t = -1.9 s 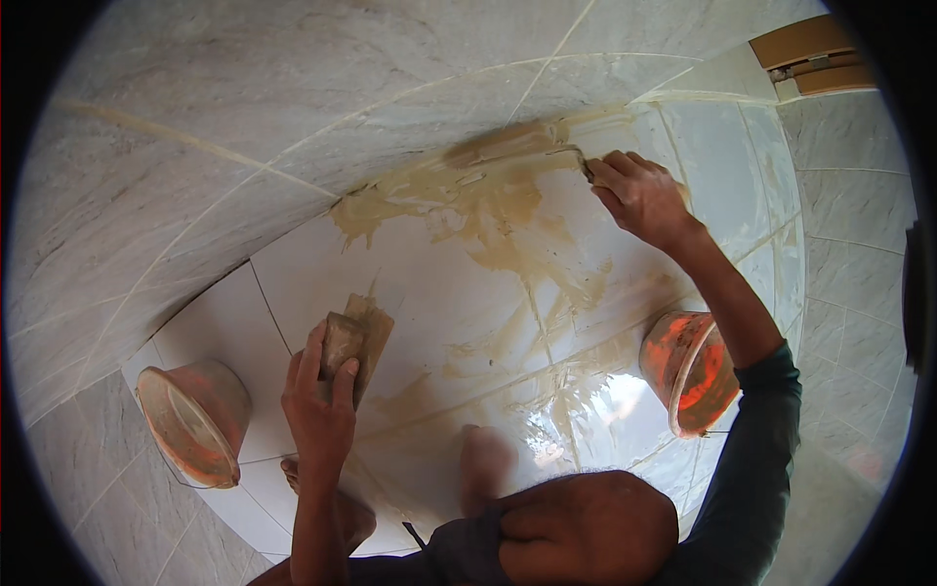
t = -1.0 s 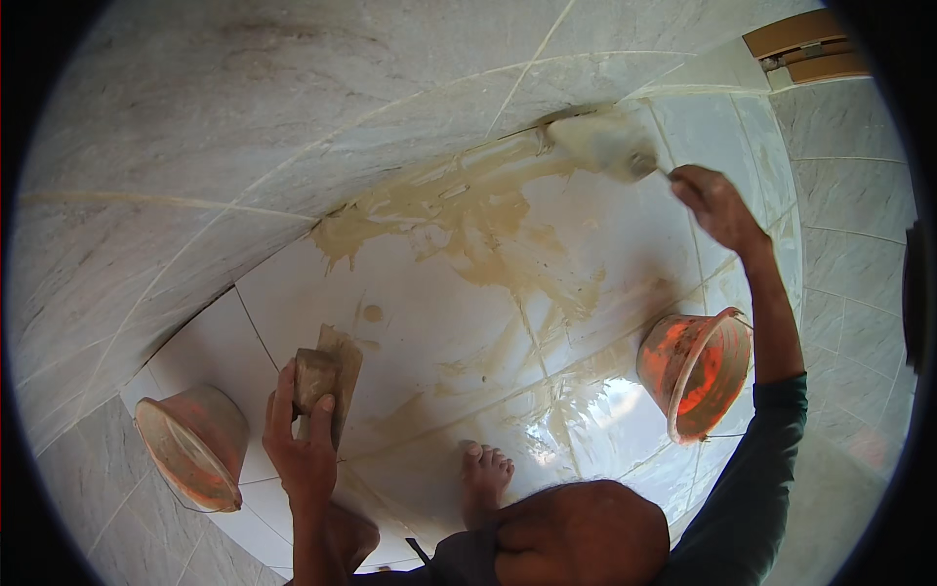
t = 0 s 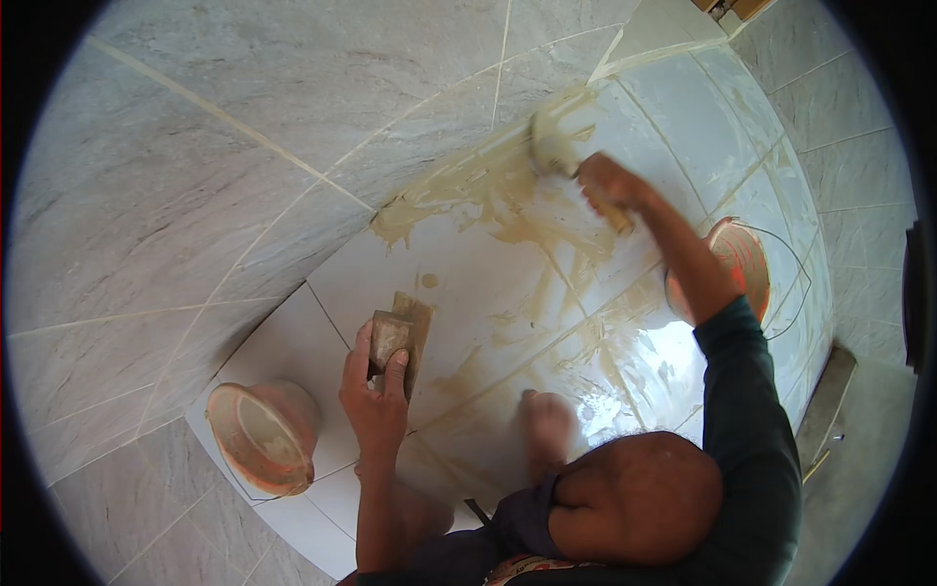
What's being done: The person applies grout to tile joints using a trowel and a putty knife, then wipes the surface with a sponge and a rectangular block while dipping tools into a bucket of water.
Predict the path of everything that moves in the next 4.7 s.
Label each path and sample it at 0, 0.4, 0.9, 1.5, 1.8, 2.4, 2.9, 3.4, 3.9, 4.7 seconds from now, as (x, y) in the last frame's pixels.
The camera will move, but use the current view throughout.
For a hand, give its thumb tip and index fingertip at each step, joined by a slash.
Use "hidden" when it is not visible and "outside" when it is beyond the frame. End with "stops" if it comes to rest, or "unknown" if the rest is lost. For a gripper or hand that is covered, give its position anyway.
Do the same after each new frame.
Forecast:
pointed trowel with wooden handle: (568, 164) (590, 187) (572, 247) (524, 281) stops
rectangular grout float with block handle: (401, 341) (375, 348) (375, 350) (361, 366) (374, 358) (385, 354) (372, 374) (347, 407) (267, 557) (258, 550)
left hand: (399, 356)/(371, 325) (378, 358)/(349, 329) (381, 361)/(351, 330) (367, 378)/(335, 352) (375, 371)/(346, 347) (385, 368)/(354, 344) (375, 387)/(343, 365) (346, 426)/(310, 403) (271, 580)/(239, 552) (252, 557)/(232, 527)
right hand: (583, 177)/(581, 181) (593, 196)/(587, 210) (591, 241)/(592, 265) (583, 125)/(582, 100) (532, 158)/(514, 132) (506, 163)/(508, 139) (453, 202)/(449, 180) (365, 267)/(370, 245) (294, 328)/(285, 292) (313, 324)/(303, 314)

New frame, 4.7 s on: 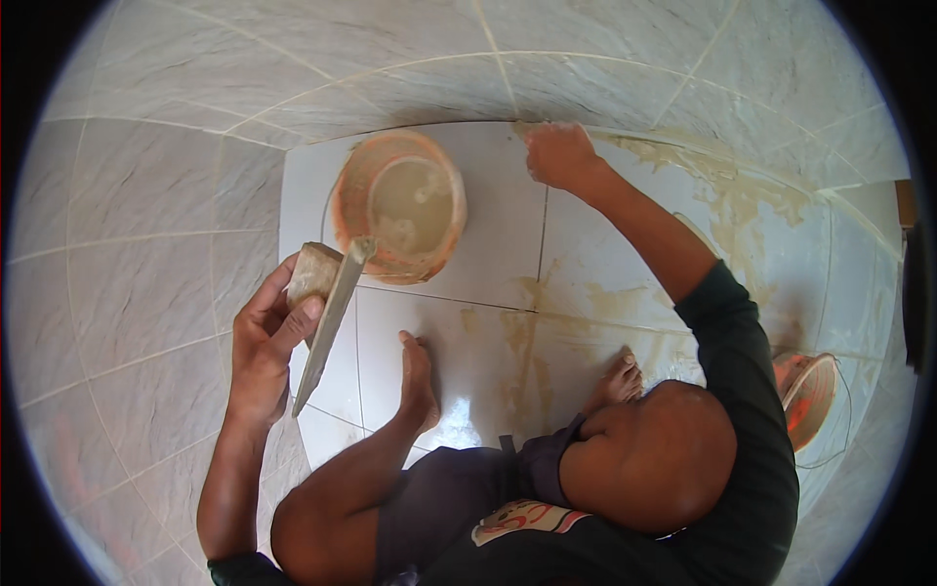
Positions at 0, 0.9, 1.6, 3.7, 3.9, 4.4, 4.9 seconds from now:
pointed trowel with wooden handle: (691, 229) (691, 229) (691, 229) (447, 152) (445, 135) (460, 140) (454, 165)
rectangular grout float with block handle: (328, 300) (314, 268) (220, 265) (390, 239) (395, 241) (397, 252) (397, 251)
pale orange bucket of water: (398, 207) (415, 212) (288, 253) stops
left hand: (323, 301)/(311, 258) (291, 274)/(325, 247) (217, 285)/(219, 245) (374, 237)/(392, 228) (378, 237)/(397, 229) (379, 248)/(398, 240) (382, 245)/(403, 239)
right hand: (537, 159)/(533, 146) (406, 170)/(402, 185) (576, 125)/(579, 118) (518, 182)/(522, 161) (521, 162)/(516, 139) (541, 159)/(545, 153) (542, 191)/(548, 189)

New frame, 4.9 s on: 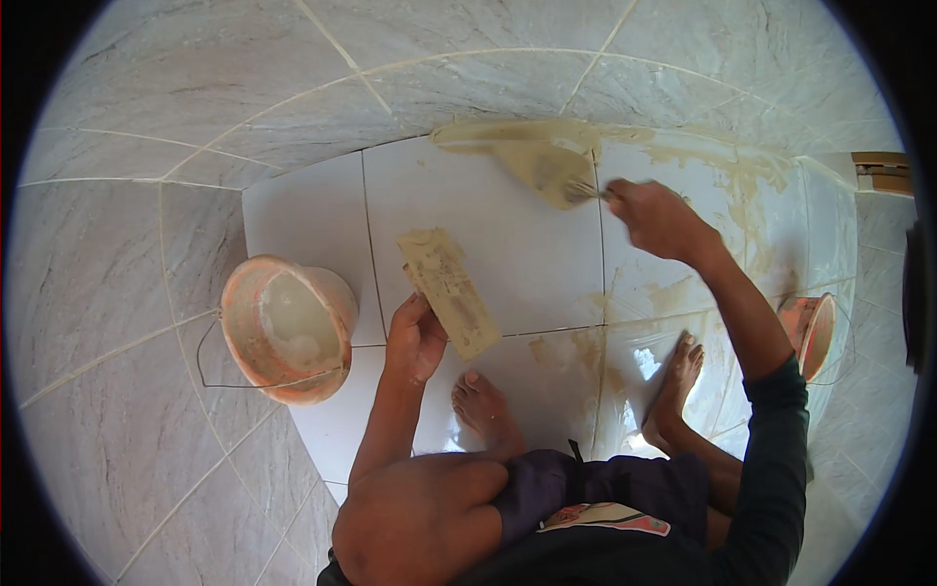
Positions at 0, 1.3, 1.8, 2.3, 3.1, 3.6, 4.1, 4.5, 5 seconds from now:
pointed trowel with wooden handle: (571, 185) (639, 153) (731, 185) (637, 224) (703, 220) (649, 255) (579, 259) (693, 246) (524, 192)
rectangular grout float with block handle: (448, 292) (447, 330) (443, 377) (454, 348) (454, 240) (423, 258) (442, 265) (454, 249) (424, 288)
left hand: (429, 288)/(449, 275) (422, 332)/(442, 319) (424, 388)/(439, 361) (432, 353)/(449, 334) (441, 233)/(446, 224) (422, 250)/(427, 239) (433, 259)/(438, 249) (433, 241)/(435, 231) (420, 285)/(420, 275)
right hand: (618, 201)/(617, 196) (679, 171)/(674, 166) (756, 184)/(756, 202) (669, 241)/(672, 249) (725, 246)/(716, 263) (669, 305)/(661, 303) (589, 311)/(593, 308) (676, 262)/(675, 264) (522, 240)/(528, 235)

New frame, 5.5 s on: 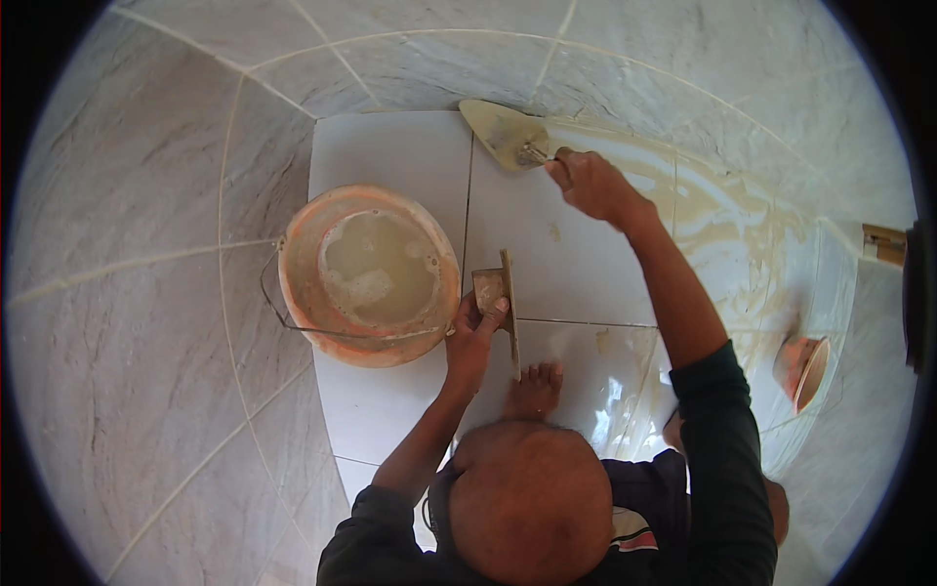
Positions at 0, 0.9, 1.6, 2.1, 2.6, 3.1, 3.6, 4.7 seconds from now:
pointed trowel with wooden handle: (524, 149) (606, 123) (548, 121) (521, 105) (495, 108) (402, 102) (441, 153) (423, 240)
rectangular grout float with block handle: (501, 300) (521, 270) (513, 276) (512, 275) (515, 276) (527, 289) (527, 305) (547, 325)
left hand: (500, 300)/(492, 289) (508, 261)/(516, 254) (498, 270)/(505, 262) (496, 267)/(505, 260) (501, 274)/(512, 269) (513, 288)/(522, 281) (512, 302)/(521, 292) (539, 324)/(548, 306)
right hand: (549, 166)/(562, 168) (621, 158)/(631, 152) (559, 156)/(564, 148) (540, 143)/(543, 134) (523, 144)/(530, 133) (440, 125)/(448, 114) (475, 169)/(502, 176) (286, 105)/(295, 120)

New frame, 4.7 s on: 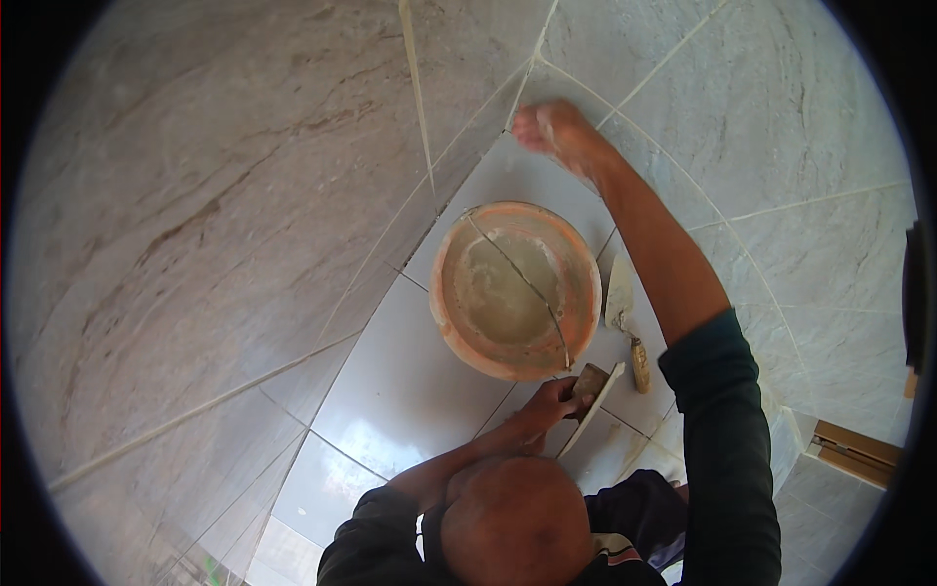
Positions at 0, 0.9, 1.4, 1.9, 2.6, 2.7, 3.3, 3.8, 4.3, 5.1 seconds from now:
pointed trowel with wooden handle: (624, 319) (624, 319) (624, 319) (624, 319) (624, 319) (624, 319) (620, 273) (686, 315) (714, 375) (675, 426)
rectangular grout float with block handle: (591, 400) (575, 400) (572, 403) (572, 401) (569, 392) (567, 393) (563, 387) (580, 382) (597, 363) (630, 317)
left hand: (591, 396)/(593, 386) (565, 394)/(562, 386) (548, 404)/(551, 390) (558, 395)/(557, 385) (563, 386)/(562, 371) (561, 387)/(562, 373) (561, 385)/(567, 375) (578, 375)/(582, 368) (592, 355)/(600, 352) (639, 317)/(634, 309)
right hand: (531, 109)/(518, 123) (491, 197)/(481, 169) (474, 220)/(462, 190) (514, 182)/(511, 169) (539, 289)/(539, 282) (582, 274)/(585, 268) (623, 313)/(631, 302) (694, 339)/(696, 339) (716, 401)/(714, 400) (658, 450)/(656, 449)

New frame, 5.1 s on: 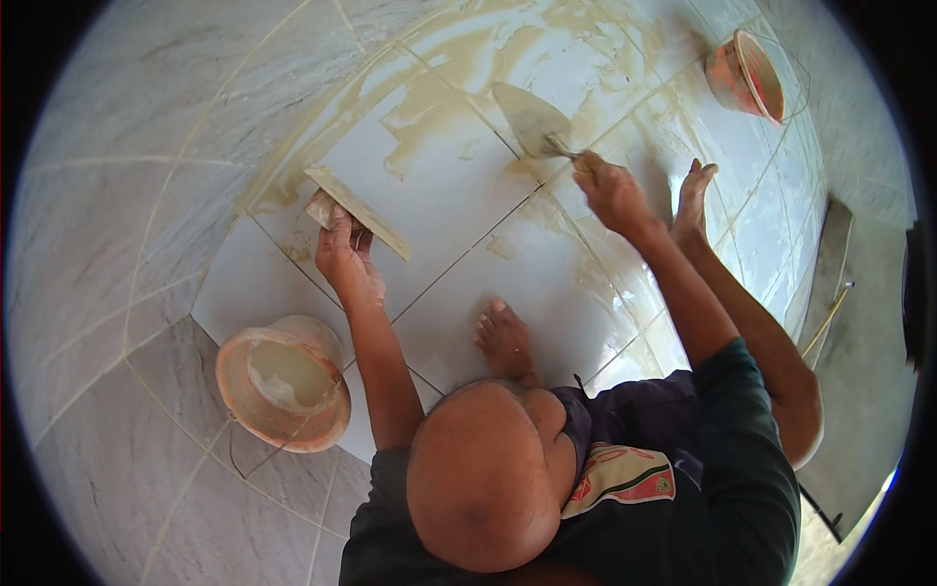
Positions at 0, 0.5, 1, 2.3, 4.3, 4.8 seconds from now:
pointed trowel with wooden handle: (549, 141) (594, 118) (598, 139) (737, 117) (546, 129) (656, 152)
rectangular grout float with block handle: (348, 211) (330, 179) (359, 239) (477, 32) (403, 217) (495, 167)
left hand: (344, 206)/(344, 197) (328, 171)/(324, 168) (352, 233)/(344, 228) (485, 20)/(457, 33) (392, 202)/(394, 193) (505, 157)/(479, 155)
right hand: (577, 175)/(580, 169) (612, 146)/(608, 149) (616, 178)/(619, 167) (761, 143)/(749, 156) (575, 140)/(558, 146) (677, 197)/(672, 180)

